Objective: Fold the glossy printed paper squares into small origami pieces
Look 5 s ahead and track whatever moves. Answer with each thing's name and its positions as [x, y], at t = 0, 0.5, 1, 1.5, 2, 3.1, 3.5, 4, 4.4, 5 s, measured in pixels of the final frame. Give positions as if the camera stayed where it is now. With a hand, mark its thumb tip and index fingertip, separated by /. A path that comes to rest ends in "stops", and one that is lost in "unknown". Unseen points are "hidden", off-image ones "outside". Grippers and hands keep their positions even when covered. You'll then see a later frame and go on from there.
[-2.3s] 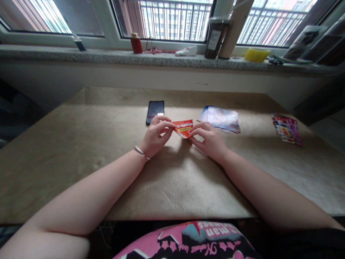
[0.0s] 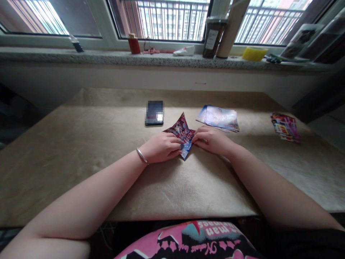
left hand: [182, 152]/[181, 151] [181, 150]/[188, 145] [180, 150]/[186, 140] [180, 150]/[186, 140] [182, 153]/[186, 139] [182, 154]/[181, 125] [181, 156]/[179, 135] [181, 157]/[180, 135] [181, 152]/[184, 130] [176, 145]/[185, 128]
right hand: [195, 142]/[192, 145] [193, 141]/[191, 143] [190, 137]/[188, 135] [192, 134]/[191, 133] [195, 130]/[196, 131] [190, 133]/[193, 125] [191, 136]/[190, 127] [190, 139]/[186, 127] [189, 138]/[185, 132] [188, 142]/[184, 137]

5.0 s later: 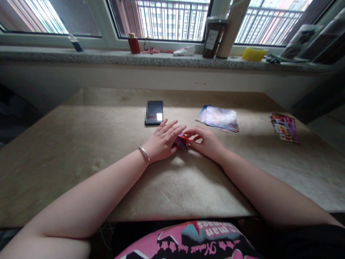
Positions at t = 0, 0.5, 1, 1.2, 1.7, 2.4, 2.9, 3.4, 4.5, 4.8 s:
red glossy printed paper square: [182, 140] [181, 136] [182, 133] [183, 132] [183, 131] [184, 130] [184, 132] [185, 132] [185, 135] [184, 136]
left hand: [177, 145]/[186, 128] [177, 139]/[185, 125] [176, 135]/[183, 128] [177, 135]/[183, 128] [180, 137]/[184, 131] [182, 136]/[182, 129] [181, 136]/[181, 133] [182, 135]/[181, 135] [181, 137]/[181, 137] [183, 140]/[182, 140]
right hand: [189, 142]/[185, 137] [190, 140]/[186, 137] [187, 138]/[187, 134] [190, 135]/[189, 132] [190, 136]/[187, 133] [192, 135]/[190, 135] [190, 138]/[186, 135] [190, 136]/[186, 136] [190, 137]/[189, 139] [188, 140]/[187, 140]

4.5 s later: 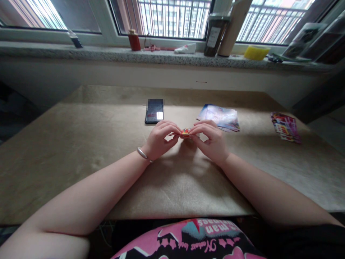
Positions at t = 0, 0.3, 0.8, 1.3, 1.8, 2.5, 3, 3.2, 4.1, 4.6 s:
red glossy printed paper square: [185, 133] [185, 134] [184, 134] [184, 136] [185, 135] [184, 134] [183, 132] [183, 132] [180, 128] [181, 129]
left hand: [181, 135]/[182, 135] [183, 138]/[183, 138] [183, 139]/[184, 139] [183, 140]/[182, 142] [182, 140]/[181, 142] [181, 137]/[178, 140] [174, 136]/[173, 137] [174, 134]/[174, 136] [173, 130]/[169, 121] [171, 132]/[168, 115]
right hand: [191, 135]/[190, 137] [188, 138]/[187, 138] [188, 139]/[187, 141] [187, 142]/[185, 143] [191, 140]/[188, 140] [193, 138]/[191, 139] [190, 138]/[189, 137] [192, 136]/[191, 135] [192, 135]/[192, 133] [191, 134]/[193, 121]

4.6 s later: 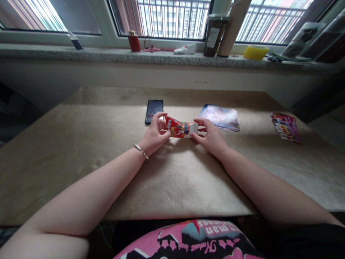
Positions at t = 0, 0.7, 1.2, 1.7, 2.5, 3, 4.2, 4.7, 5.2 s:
red glossy printed paper square: [181, 129] [183, 132] [184, 132] [185, 130] [187, 133] [185, 134] [184, 133] [182, 130] [182, 126]
left hand: [171, 133]/[168, 116] [177, 138]/[178, 129] [177, 137]/[180, 132] [177, 137]/[180, 127] [179, 139]/[179, 127] [179, 140]/[181, 128] [179, 139]/[178, 124] [177, 133]/[176, 126] [176, 132]/[168, 111]
right hand: [191, 134]/[193, 122] [192, 135]/[189, 131] [193, 133]/[191, 133] [194, 129]/[198, 121] [194, 127]/[194, 127] [188, 133]/[190, 126] [193, 133]/[192, 131] [189, 133]/[189, 132] [192, 129]/[193, 128]

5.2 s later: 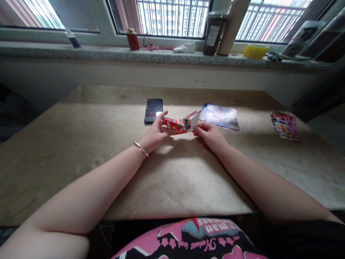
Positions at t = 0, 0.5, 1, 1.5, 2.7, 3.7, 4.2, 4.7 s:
left hand: [176, 132]/[168, 110] [176, 128]/[176, 123] [178, 128]/[177, 124] [179, 130]/[178, 130] [185, 136]/[182, 131] [184, 140]/[184, 133] [184, 133]/[184, 130] [183, 132]/[179, 131]
right hand: [192, 128]/[192, 128] [191, 129]/[193, 128] [190, 130]/[194, 131] [188, 132]/[188, 132] [184, 134]/[184, 131] [181, 138]/[183, 133] [184, 132]/[185, 133] [185, 133]/[186, 131]

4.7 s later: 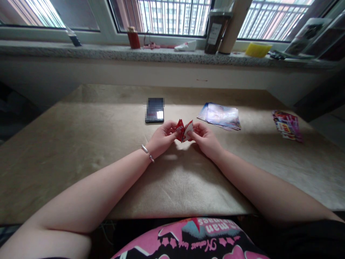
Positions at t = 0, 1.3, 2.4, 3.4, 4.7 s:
left hand: [185, 132]/[180, 130] [184, 133]/[182, 130] [183, 134]/[183, 133] [184, 135]/[184, 133] [180, 136]/[182, 120]

